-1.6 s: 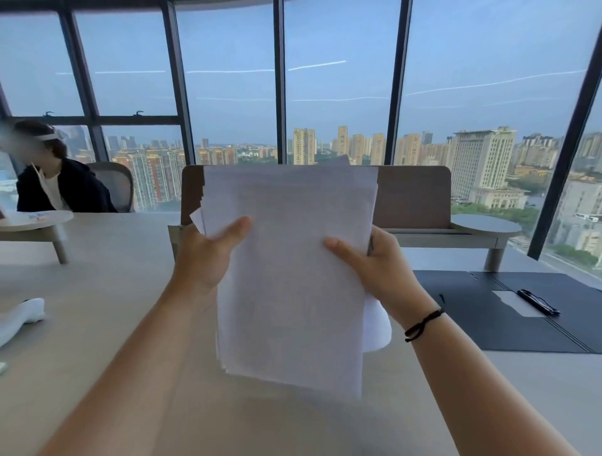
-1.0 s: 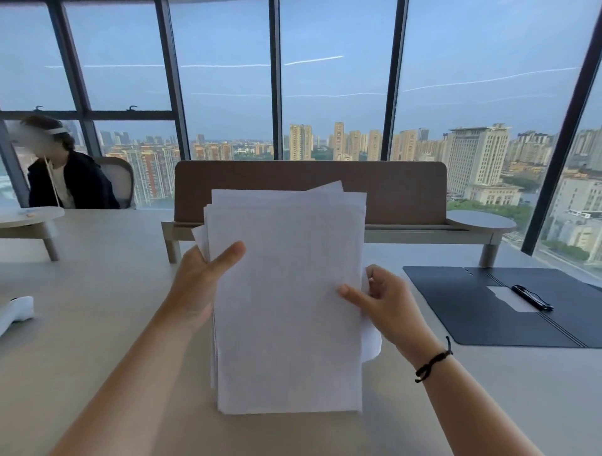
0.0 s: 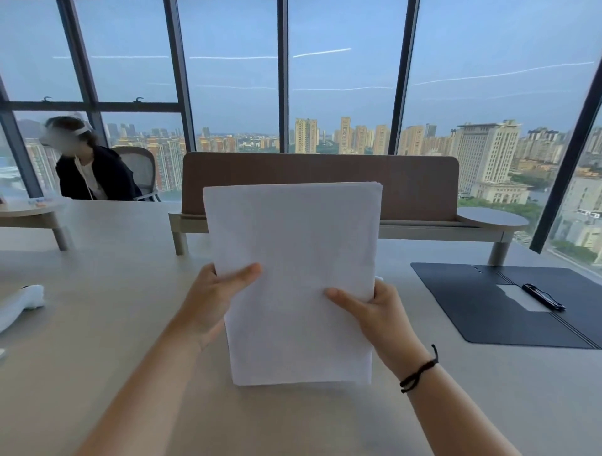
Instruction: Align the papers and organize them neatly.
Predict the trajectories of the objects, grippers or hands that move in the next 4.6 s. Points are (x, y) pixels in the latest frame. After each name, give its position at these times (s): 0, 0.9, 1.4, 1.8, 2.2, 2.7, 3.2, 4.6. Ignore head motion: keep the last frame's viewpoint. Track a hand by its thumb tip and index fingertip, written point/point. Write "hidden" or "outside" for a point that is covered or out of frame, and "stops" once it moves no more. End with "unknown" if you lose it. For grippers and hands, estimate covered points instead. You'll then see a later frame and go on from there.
stack of white papers: (296, 282) (337, 298) (327, 313) (327, 316) (321, 323) (315, 325) (308, 331) (341, 295)
left hand: (263, 275)/(267, 260) (271, 273)/(267, 286) (299, 283)/(274, 285) (297, 298)/(281, 299) (302, 299)/(274, 296) (284, 310)/(270, 318) (276, 310)/(262, 318) (300, 272)/(309, 271)
right hand: (330, 292)/(330, 288) (375, 300)/(369, 304) (371, 309)/(369, 313) (375, 309)/(379, 319) (349, 318)/(374, 309) (377, 279)/(382, 290) (349, 322)/(343, 316) (378, 291)/(368, 285)

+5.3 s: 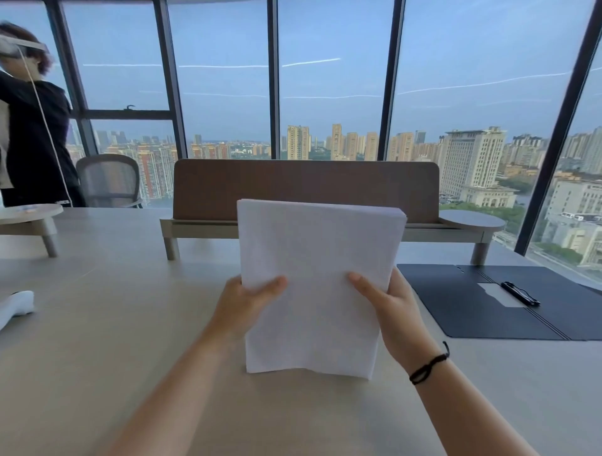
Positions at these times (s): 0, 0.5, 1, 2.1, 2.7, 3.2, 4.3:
stack of white papers: (317, 287) (322, 275) (307, 267) (314, 262) (321, 288) (312, 286) (399, 291)
left hand: (288, 279)/(287, 276) (286, 327)/(283, 320) (250, 263)/(251, 252) (255, 243)/(252, 231) (270, 275)/(268, 269) (263, 297)/(262, 283) (353, 293)/(353, 304)
right hand: (352, 275)/(354, 260) (348, 304)/(337, 308) (359, 299)/(356, 286) (376, 273)/(379, 254) (372, 287)/(371, 276) (360, 302)/(359, 289) (451, 307)/(442, 310)

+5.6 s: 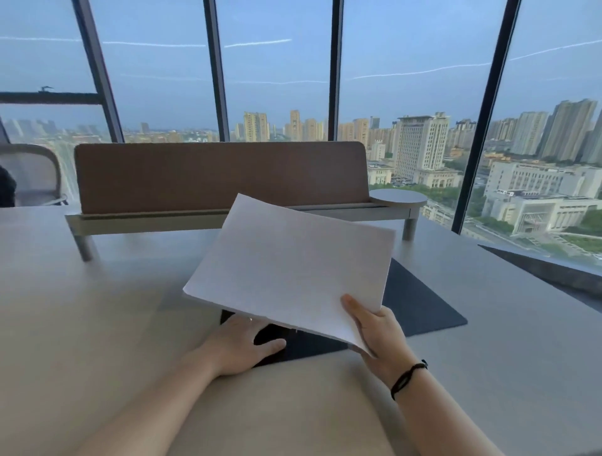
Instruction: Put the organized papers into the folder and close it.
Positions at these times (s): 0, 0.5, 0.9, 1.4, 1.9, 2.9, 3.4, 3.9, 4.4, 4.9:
stack of white papers: (299, 270) (203, 288) (211, 276) (234, 293) (267, 305) (288, 309) (292, 313) (296, 319) (294, 317) (288, 312)
black clip folder: (343, 315) (222, 349) (220, 323) stops
left hand: (285, 341)/(281, 330) (150, 344)/(163, 343) (173, 292)/(182, 283) (185, 294)/(199, 291) (220, 290)/(225, 295) (232, 304)/(223, 311) (233, 300)/(229, 316) (245, 304)/(232, 312) (249, 299)/(231, 311) (224, 322)/(215, 308)
right hand: (344, 299)/(337, 299) (248, 313)/(245, 316) (241, 300)/(238, 299) (295, 277)/(284, 286) (294, 291)/(287, 298) (312, 295)/(309, 300) (317, 298)/(316, 304) (319, 288)/(322, 299) (311, 297)/(333, 288) (237, 344)/(244, 327)

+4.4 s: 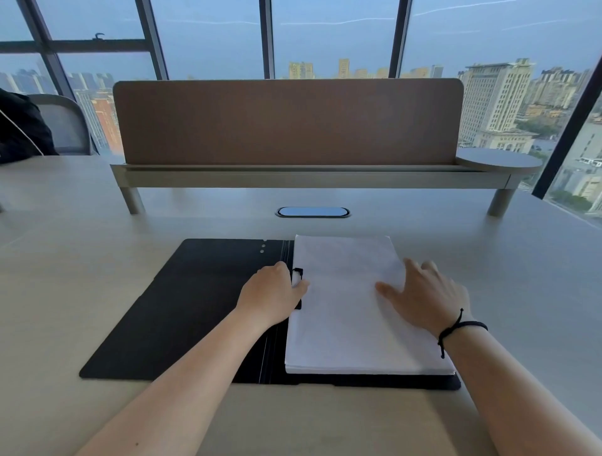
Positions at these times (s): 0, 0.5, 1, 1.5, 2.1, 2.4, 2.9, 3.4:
black clip folder: (275, 308) (275, 308) (261, 318) (170, 398) (337, 318) (342, 323) (462, 293) (568, 259)
left hand: (305, 276)/(283, 287) (277, 303)/(266, 283) (166, 316)/(139, 302) (203, 157)/(216, 196) (318, 314)/(319, 299) (311, 328)/(320, 308) (426, 317)/(423, 297) (549, 275)/(539, 266)
right hand: (380, 281)/(406, 272) (293, 333)/(299, 310) (290, 340)/(298, 320) (286, 344)/(298, 319) (318, 373)/(328, 369) (324, 335)/(330, 307) (428, 312)/(432, 283) (549, 270)/(549, 259)

